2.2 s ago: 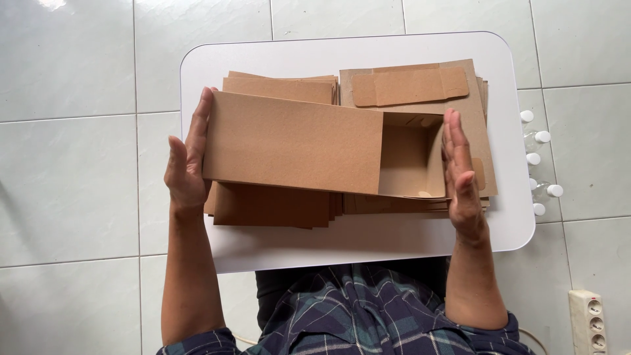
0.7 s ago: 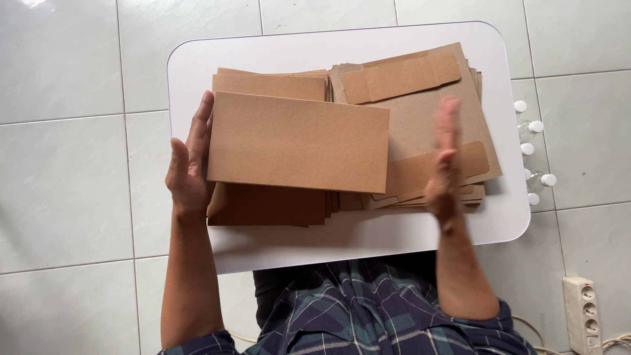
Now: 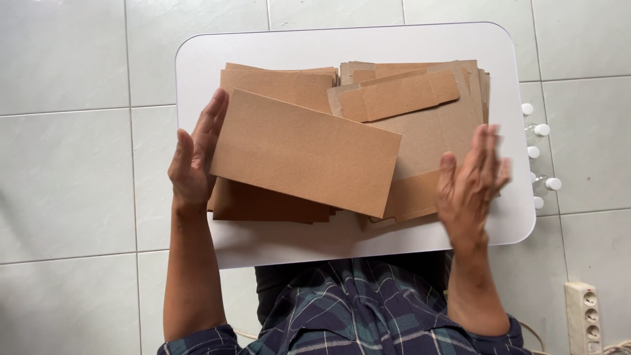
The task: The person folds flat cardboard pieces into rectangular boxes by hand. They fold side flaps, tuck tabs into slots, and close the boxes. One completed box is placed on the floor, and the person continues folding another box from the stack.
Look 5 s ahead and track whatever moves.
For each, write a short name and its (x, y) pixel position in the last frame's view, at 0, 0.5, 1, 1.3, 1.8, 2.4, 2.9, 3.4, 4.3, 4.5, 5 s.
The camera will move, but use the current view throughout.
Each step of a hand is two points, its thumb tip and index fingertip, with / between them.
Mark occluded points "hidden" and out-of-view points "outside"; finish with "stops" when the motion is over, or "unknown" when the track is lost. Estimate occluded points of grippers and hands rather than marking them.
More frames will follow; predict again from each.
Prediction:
brown cardboard sliding box: (306, 153) (316, 153) (299, 155) (294, 154) (309, 175) (373, 164) (381, 172) (373, 164) (377, 153) stops
flat cardboard tray blank with flaps: (414, 141) (414, 141) (414, 141) (422, 117) (414, 100) stops
left hand: (176, 136)/(224, 92) (212, 161)/(207, 91) (210, 143)/(200, 103) (194, 139)/(195, 99) (205, 143)/(224, 124) (288, 197)/(273, 150) (316, 245)/(274, 170) (338, 245)/(246, 162) (318, 200)/(282, 152) (319, 214)/(245, 150) (315, 216)/(268, 149)
right hand: (448, 152)/(481, 123) (422, 180)/(431, 109) (424, 176)/(425, 137) (396, 185)/(398, 152) (406, 229)/(415, 176) (454, 170)/(464, 138) (455, 150)/(453, 118) (466, 142)/(442, 122) (460, 164)/(445, 139) (469, 170)/(454, 138) (463, 172)/(449, 149)

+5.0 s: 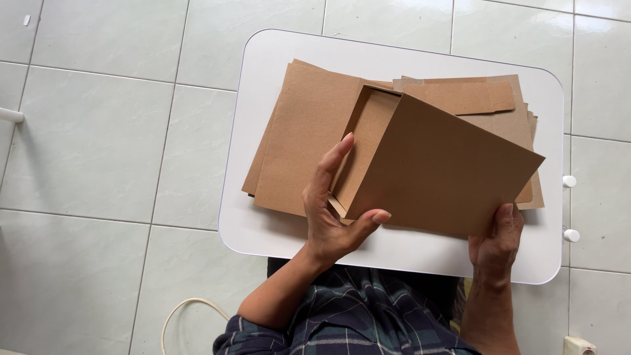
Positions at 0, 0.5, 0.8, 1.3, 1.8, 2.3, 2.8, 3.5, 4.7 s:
brown cardboard sliding box: (434, 166) (441, 150) (426, 140) (427, 147) (419, 162) (423, 148) (455, 149) (436, 172) (433, 150)
left hand: (386, 212)/(346, 140) (335, 154)/(330, 133) (321, 136)/(332, 136) (327, 149)/(327, 130) (330, 148)/(329, 121) (313, 145)/(312, 116) (375, 176)/(361, 132) (403, 197)/(395, 120) (369, 166)/(349, 129)
right hand: (510, 203)/(496, 178) (561, 240)/(572, 165) (495, 240)/(541, 172) (532, 239)/(580, 162) (479, 264)/(559, 199) (572, 248)/(532, 173) (560, 196)/(541, 169) (470, 191)/(481, 143) (517, 182)/(500, 165)

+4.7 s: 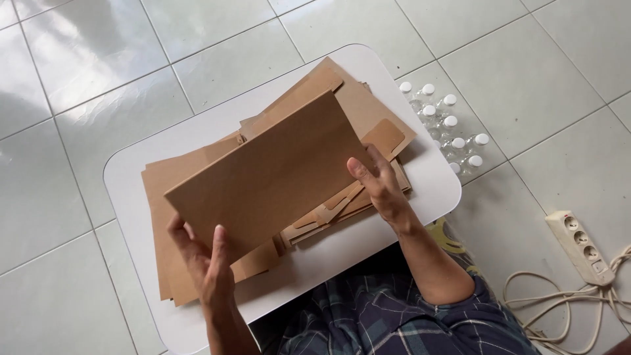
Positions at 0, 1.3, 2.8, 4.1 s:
brown cardboard sliding box: (271, 177) (278, 175) (544, 165) (532, 244)
left hand: (219, 228)/(190, 208) (228, 224)/(202, 205) (490, 174)/(481, 140) (498, 231)/(489, 209)
right hand: (351, 159)/(345, 147) (355, 153)/(343, 131) (608, 194)/(609, 175) (565, 280)/(574, 274)

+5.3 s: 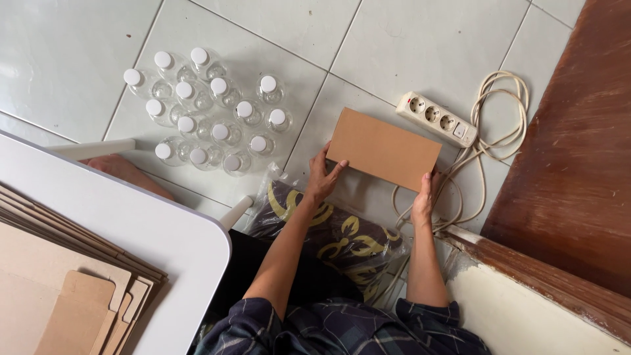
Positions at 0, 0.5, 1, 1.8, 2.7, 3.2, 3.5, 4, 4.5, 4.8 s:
brown cardboard sliding box: (383, 149) (385, 146) (377, 143) (372, 149) outside stops
flat cardboard tray blank with flaps: (41, 296) (41, 296) (41, 296) (41, 296) (41, 296) (41, 296) (41, 296) (39, 308) outside outside
left hand: (345, 162)/(331, 142) (346, 160)/(335, 145) (343, 156)/(329, 139) (342, 167)/(326, 142) (379, 204)/(367, 170) outside/(158, 352) outside outside outside outside
right hand: (429, 167)/(441, 161) (417, 176)/(437, 164) (409, 173)/(424, 172) (404, 181)/(410, 190) (386, 217)/(402, 198) outside/(173, 338) outside outside outside outside

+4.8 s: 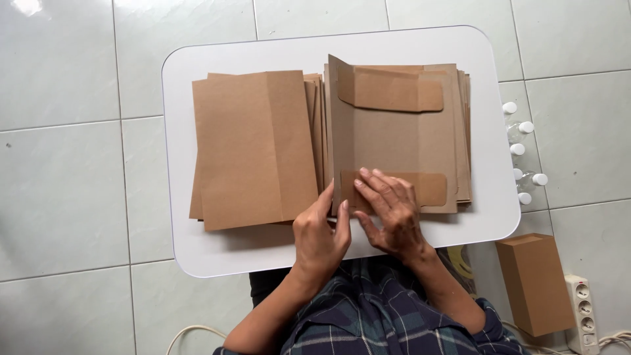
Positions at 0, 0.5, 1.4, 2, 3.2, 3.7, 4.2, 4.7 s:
flat cardboard tray blank with flaps: (392, 138) (398, 138) (391, 143) (388, 134) (392, 138) (388, 139) (381, 139) (369, 139)
left hand: (344, 203)/(335, 180) (377, 214)/(372, 182) (380, 212)/(367, 184) (376, 204)/(362, 177) (384, 208)/(368, 182) (399, 183)/(379, 136) (397, 182)/(376, 138) (383, 178)/(373, 134)
right hand: (352, 212)/(354, 182) (396, 191)/(388, 166) (340, 124)/(332, 90) (338, 106)/(330, 73) (365, 168)/(348, 148) (421, 162)/(432, 141) (445, 151)/(425, 126) (392, 150)/(378, 115)

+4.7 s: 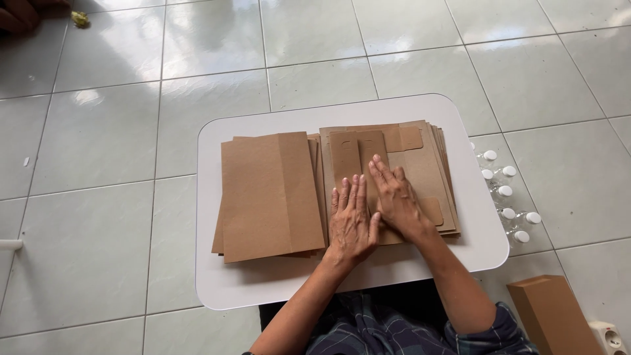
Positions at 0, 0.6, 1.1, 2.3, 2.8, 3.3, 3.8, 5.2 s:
left hand: (377, 216)/(365, 179) (378, 218)/(369, 184) (377, 214)/(367, 184) (376, 213)/(367, 184) (386, 221)/(365, 184) (327, 232)/(324, 200) (330, 238)/(335, 208) (339, 241)/(340, 244)
right hand: (384, 194)/(369, 166) (387, 197)/(377, 166) (397, 185)/(381, 159) (391, 203)/(382, 179) (390, 250)/(390, 217) (424, 222)/(428, 202) (412, 222)/(412, 205) (403, 241)/(399, 239)

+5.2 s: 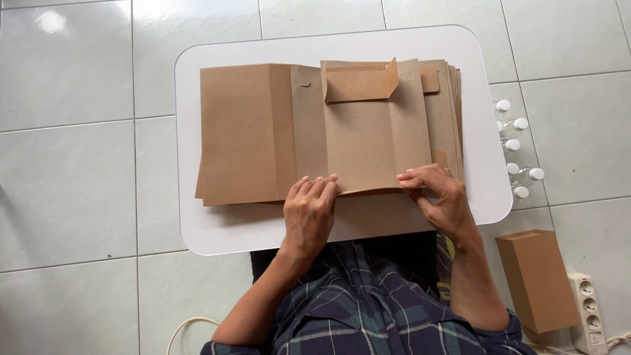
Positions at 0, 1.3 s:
left hand: (335, 188)/(335, 191) (335, 182)/(326, 154)
right hand: (404, 190)/(400, 188) (391, 175)/(397, 153)

